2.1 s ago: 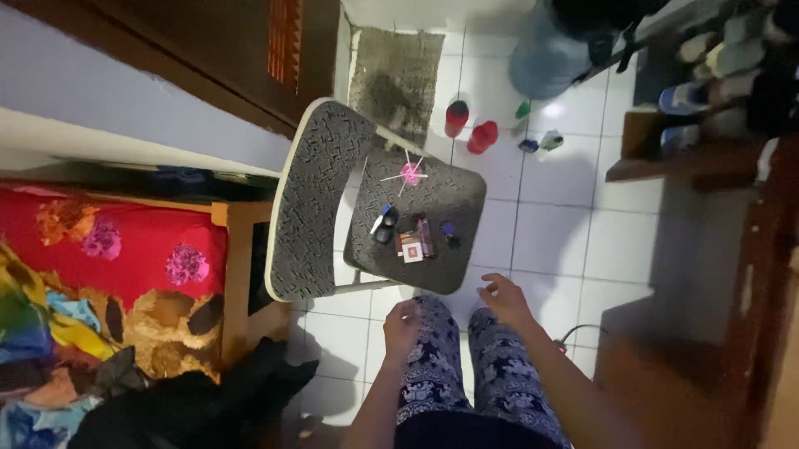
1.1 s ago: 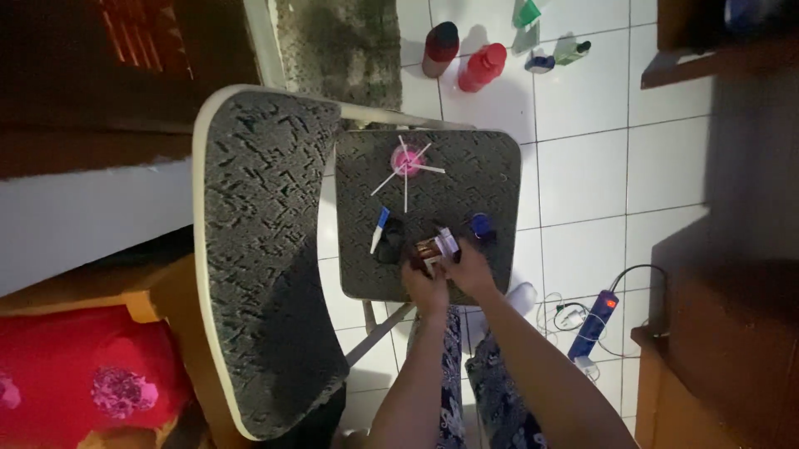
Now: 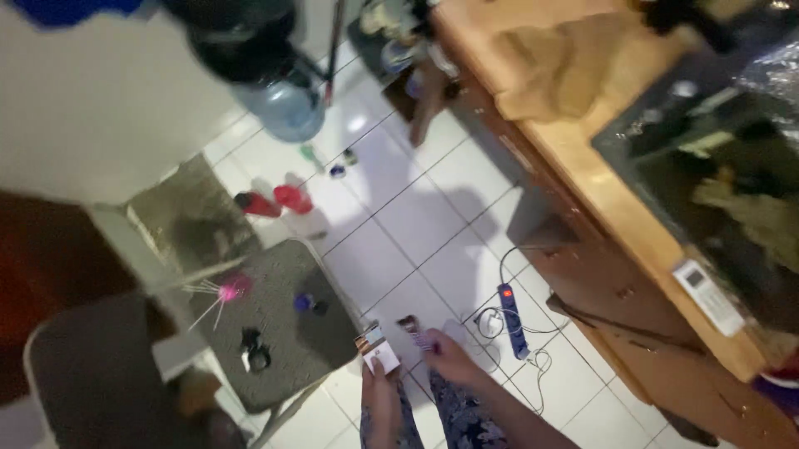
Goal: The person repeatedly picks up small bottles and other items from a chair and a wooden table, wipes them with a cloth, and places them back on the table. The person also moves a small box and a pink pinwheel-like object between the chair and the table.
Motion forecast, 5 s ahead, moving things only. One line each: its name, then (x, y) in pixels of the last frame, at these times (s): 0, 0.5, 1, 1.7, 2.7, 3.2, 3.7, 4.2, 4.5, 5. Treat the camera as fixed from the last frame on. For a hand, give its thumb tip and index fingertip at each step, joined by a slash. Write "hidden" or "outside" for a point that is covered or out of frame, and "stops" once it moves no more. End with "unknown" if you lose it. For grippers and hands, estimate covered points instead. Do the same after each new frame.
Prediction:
red and white cigarette box: (376, 349) (657, 198) (739, 177) (771, 145) (771, 145) (713, 157) (690, 165) (657, 200) stops
Snickers bar: (418, 334) (574, 335) (621, 311) (659, 283) (629, 283) (605, 233) (606, 233) (648, 282) stops
left hand: (373, 360)/(376, 349) (599, 215)/(601, 196) (652, 203)/(679, 181) (708, 214)/(731, 196) (717, 212)/(734, 199) (654, 201)/(682, 177) (653, 210)/(679, 181) (581, 250)/(597, 222) (440, 336)/(436, 307) (317, 376)/(307, 369)
right hand: (421, 354)/(421, 348) (575, 342)/(577, 345) (650, 307)/(653, 308) (730, 270)/(740, 266) (732, 272)/(747, 264) (688, 228)/(706, 210) (692, 224)/(717, 207) (587, 282)/(598, 262) (464, 336)/(463, 310) (366, 355)/(362, 336)

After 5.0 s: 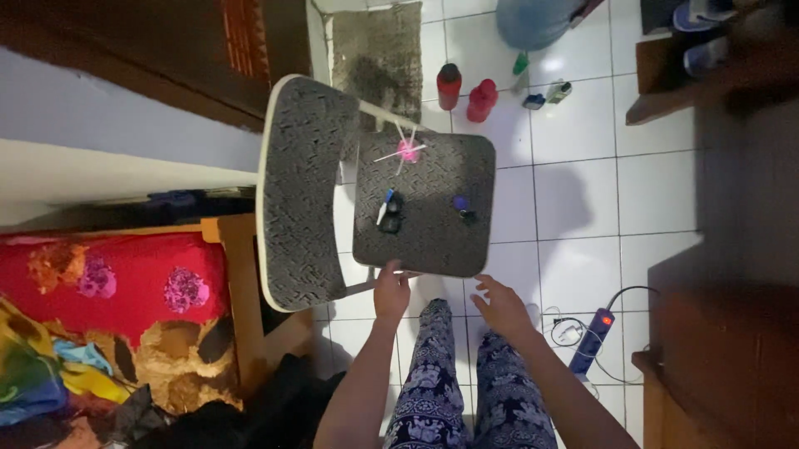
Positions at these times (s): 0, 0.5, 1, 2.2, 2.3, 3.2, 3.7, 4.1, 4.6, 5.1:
black bottle with white label: (395, 205) (395, 205) (391, 207) outside outside outside hidden hidden hidden hidden
left hand: (404, 276)/(397, 262) (399, 240)/(389, 231) (411, 225)/(395, 213) (711, 258)/(710, 217) (771, 251)/(771, 216) outside unknown
right hand: (473, 299)/(477, 278) (440, 269)/(443, 252) (463, 263)/(469, 249) outside/(779, 263) outside outside unknown

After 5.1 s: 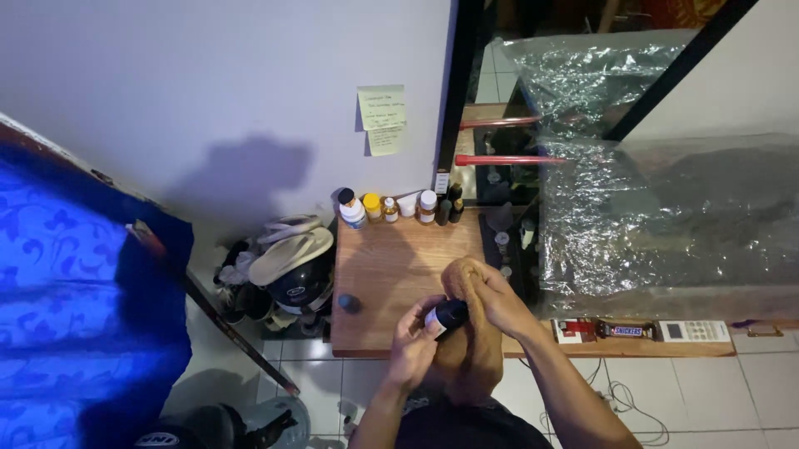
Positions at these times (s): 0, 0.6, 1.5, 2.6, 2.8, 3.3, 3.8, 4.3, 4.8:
black bottle with white label: (446, 317) (436, 303) (430, 291) (416, 303) (415, 292) (416, 295) (414, 296) (414, 293) (420, 295)
brown cloth: (472, 334) (467, 342) (448, 328) (442, 320) (430, 314) (433, 319) (444, 313) (444, 306) (441, 307)
left hand: (434, 318)/(442, 296) (432, 313)/(428, 290) (427, 306)/(436, 288) (410, 301)/(416, 291) (403, 296)/(409, 284) (396, 295)/(418, 281) (431, 308)/(417, 292) (430, 302)/(419, 288) (417, 301)/(417, 284)
right hand: (460, 273)/(456, 286) (461, 290)/(459, 288) (449, 305)/(450, 290) (448, 300)/(445, 294) (438, 311)/(433, 298) (440, 311)/(421, 292) (451, 300)/(437, 284) (460, 292)/(447, 276) (456, 291)/(439, 274)

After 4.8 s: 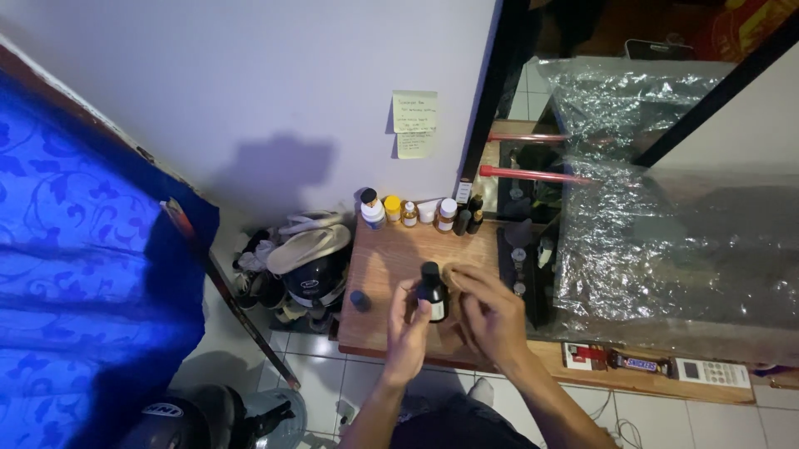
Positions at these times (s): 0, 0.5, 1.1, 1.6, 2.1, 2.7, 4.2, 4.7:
black bottle with white label: (432, 293) (429, 299) (442, 306) (437, 314) (437, 300) (438, 290) (497, 258) (497, 251)
brown cloth: (459, 309) (454, 320) (468, 326) (465, 318) (484, 307) (487, 307) (434, 316) (429, 313)
left hand: (429, 299)/(430, 282) (404, 292)/(428, 289) (415, 297)/(432, 289) (418, 304)/(439, 293) (430, 281)/(450, 265) (462, 282)/(449, 259) (414, 317)/(410, 287) (406, 309)/(402, 303)
right hand: (469, 293)/(454, 274) (455, 302)/(442, 289) (476, 306)/(458, 291) (477, 306)/(463, 284) (493, 291)/(481, 273) (504, 287)/(494, 268) (472, 238)/(480, 227) (474, 227)/(485, 221)

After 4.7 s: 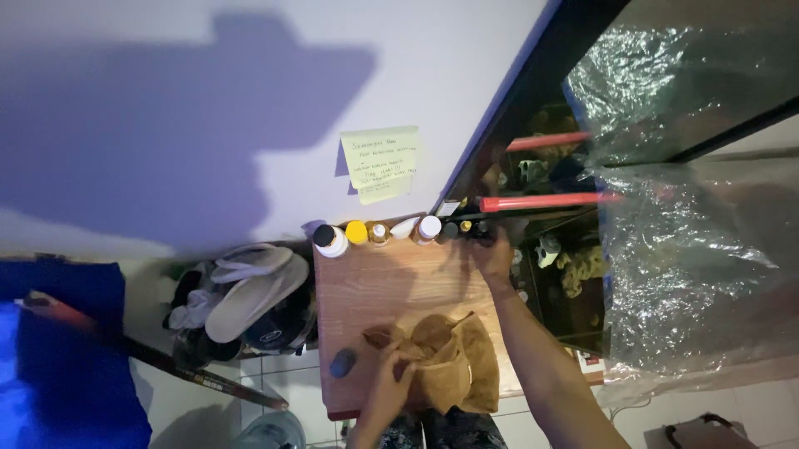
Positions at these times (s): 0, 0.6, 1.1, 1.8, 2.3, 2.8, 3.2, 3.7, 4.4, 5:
black bottle with white label: (484, 234) (463, 226) stops
brown cloth: (442, 362) (429, 349) (459, 360) (447, 352) stops
left hand: (415, 367)/(409, 359) (432, 389)/(418, 355) (478, 431)/(459, 407) outside outside outside outside outside outside outside
right hand: (472, 237)/(484, 227) (466, 328)/(473, 311) (507, 448)/(510, 420) outside outside outside outside outside outside outside

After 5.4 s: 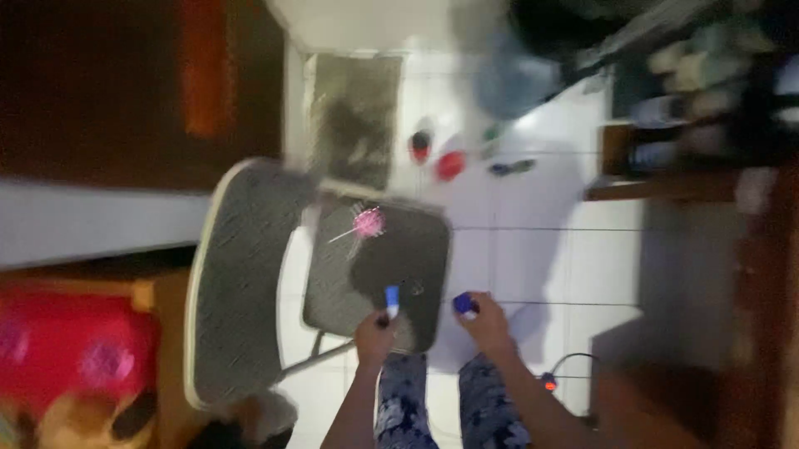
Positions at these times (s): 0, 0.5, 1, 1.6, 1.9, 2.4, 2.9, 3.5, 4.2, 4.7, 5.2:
blue and white tube: (392, 302) outside outside outside outside outside outside outside outside outside hidden
small round black jar: (382, 322) (732, 397) outside outside outside outside outside outside outside outside outside
small blue-capped bottle: (462, 303) outside outside outside outside outside outside outside outside hidden hidden
left hand: (397, 319)/(389, 321) (720, 383)/(698, 362) outside outside outside outside outside outside outside outside outside
right hand: (456, 312)/(466, 296) (752, 380)/(767, 372) outside outside outside outside outside outside outside outside outside

